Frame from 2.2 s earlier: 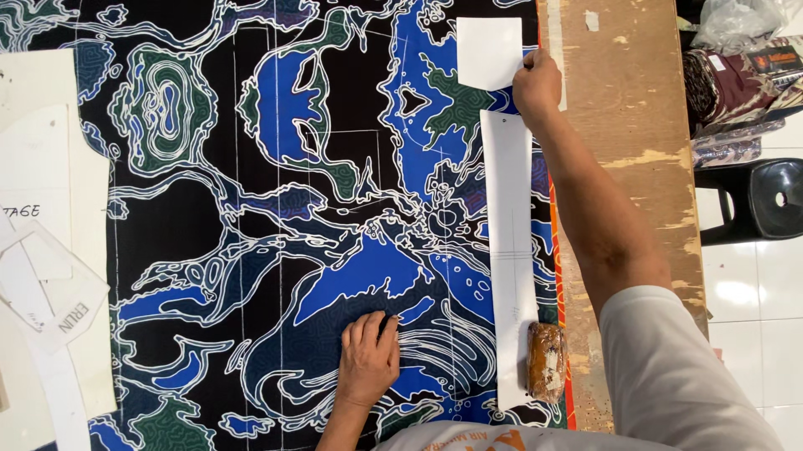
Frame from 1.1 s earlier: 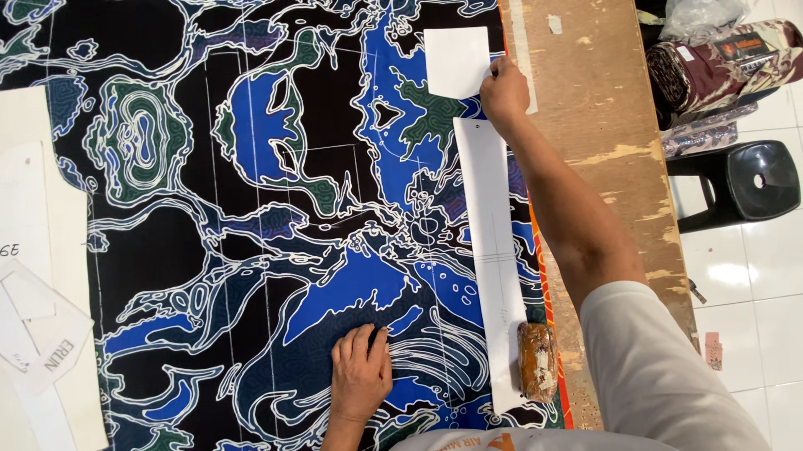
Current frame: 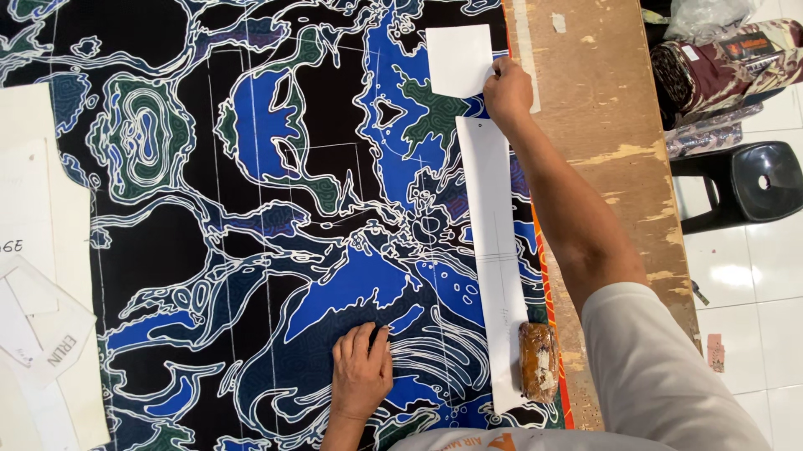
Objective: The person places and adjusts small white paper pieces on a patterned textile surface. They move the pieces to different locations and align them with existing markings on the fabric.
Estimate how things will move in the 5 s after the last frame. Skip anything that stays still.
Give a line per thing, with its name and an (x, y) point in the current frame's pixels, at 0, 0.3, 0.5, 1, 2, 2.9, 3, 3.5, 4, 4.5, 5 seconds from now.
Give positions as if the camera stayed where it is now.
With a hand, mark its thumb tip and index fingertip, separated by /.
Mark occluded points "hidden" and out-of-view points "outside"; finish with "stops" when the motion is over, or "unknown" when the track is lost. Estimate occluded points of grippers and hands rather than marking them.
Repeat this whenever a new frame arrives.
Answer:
right hand: (497, 77)/(494, 68) (499, 79)/(496, 70) (497, 77)/(495, 69) (499, 77)/(498, 70) (501, 77)/(500, 74) (501, 79)/(501, 72) (502, 78)/(502, 73) (505, 78)/(502, 70) (509, 76)/(501, 69) (516, 82)/(506, 66) (511, 104)/(503, 93)

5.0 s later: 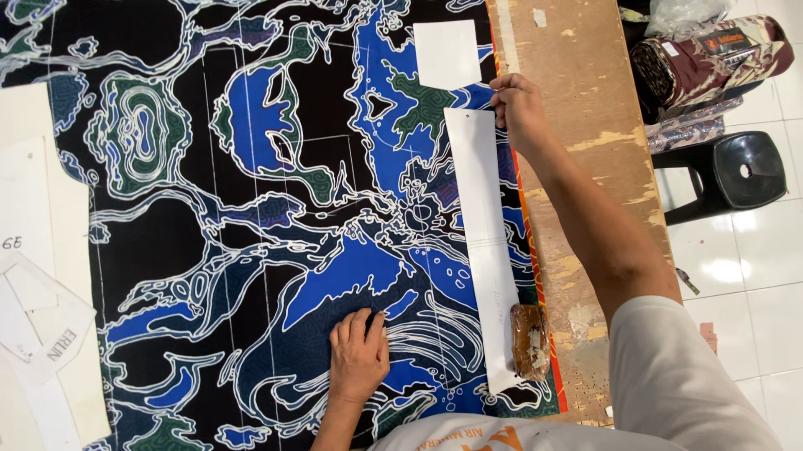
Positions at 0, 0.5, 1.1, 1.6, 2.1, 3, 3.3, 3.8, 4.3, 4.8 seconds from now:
right hand: (502, 97)/(494, 86) (465, 89)/(476, 73) (455, 90)/(471, 75) (456, 88)/(469, 77) (453, 87)/(467, 70) (456, 87)/(469, 75) (457, 87)/(470, 73) (455, 87)/(470, 69) (454, 87)/(480, 77) (452, 94)/(480, 74)

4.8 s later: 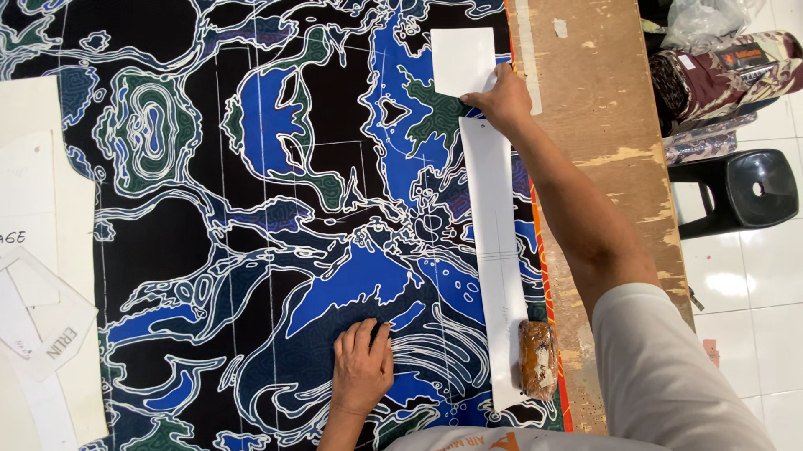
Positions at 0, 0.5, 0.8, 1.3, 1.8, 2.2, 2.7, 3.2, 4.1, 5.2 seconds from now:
right hand: (463, 100)/(492, 81) (456, 100)/(488, 75) (455, 101)/(487, 77) (455, 100)/(489, 73) (433, 91)/(458, 63) (433, 92)/(456, 69) (434, 95)/(457, 70) (435, 96)/(457, 72) (480, 85)/(488, 84) (551, 349)/(570, 330)

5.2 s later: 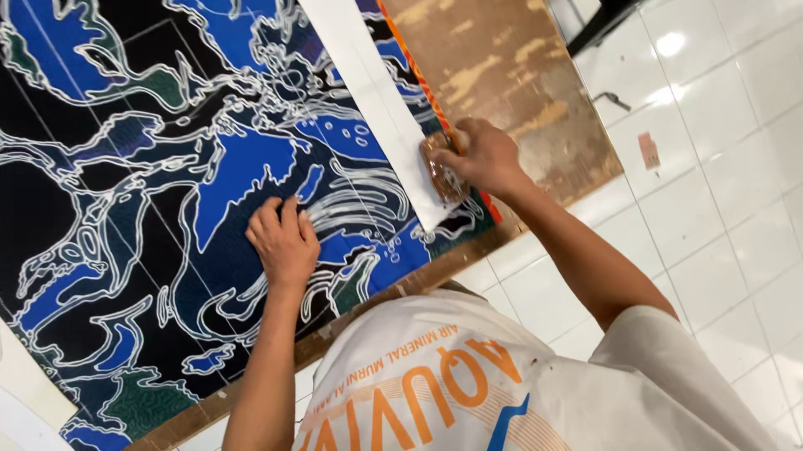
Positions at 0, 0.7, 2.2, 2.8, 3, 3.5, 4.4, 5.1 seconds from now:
long white paper pattern strip: (358, 69) (358, 69) (386, 97) (377, 101) (379, 103) (376, 99) (380, 96) (388, 98)
brown taped block weight: (444, 168) (541, 136) (557, 133) stops
left hand: (307, 214)/(295, 196) (446, 218)/(431, 187) (448, 220)/(435, 191) (445, 221)/(431, 193) stops
right hand: (441, 152)/(458, 130) (523, 143)/(550, 119) (480, 189)/(482, 184) (462, 213)/(465, 209) (461, 216)/(463, 212) (466, 195)/(469, 185) (449, 174)/(453, 156) (483, 196)/(485, 190)

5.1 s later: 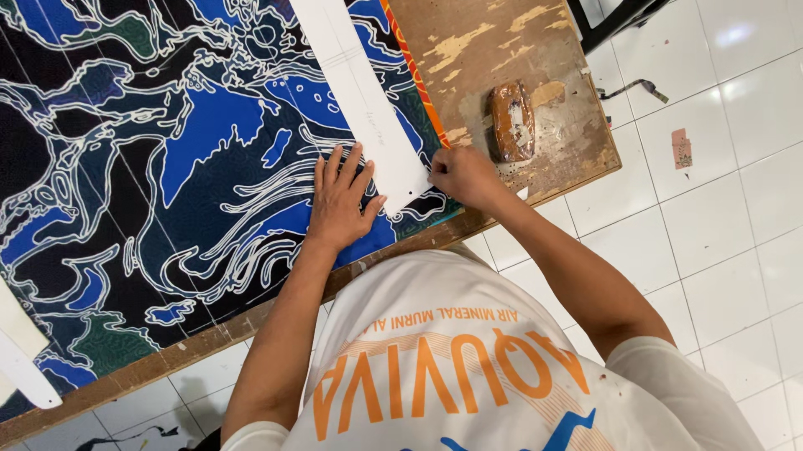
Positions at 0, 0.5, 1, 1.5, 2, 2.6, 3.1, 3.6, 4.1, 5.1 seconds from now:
left hand: (384, 199)/(371, 166) (384, 200)/(372, 167) (384, 201)/(373, 169) (385, 201)/(373, 170) (386, 202)/(374, 169) (386, 202)/(375, 168) (383, 199)/(373, 172) (370, 159)/(363, 133) stops
right hand: (431, 178)/(436, 172) (463, 203)/(467, 193) (442, 183)/(452, 185) (426, 193)/(428, 173) (419, 193)/(420, 165) (457, 173)/(457, 163) (442, 180)/(436, 163) (402, 188)/(406, 183) (415, 169)/(417, 163) (404, 157)/(407, 150)

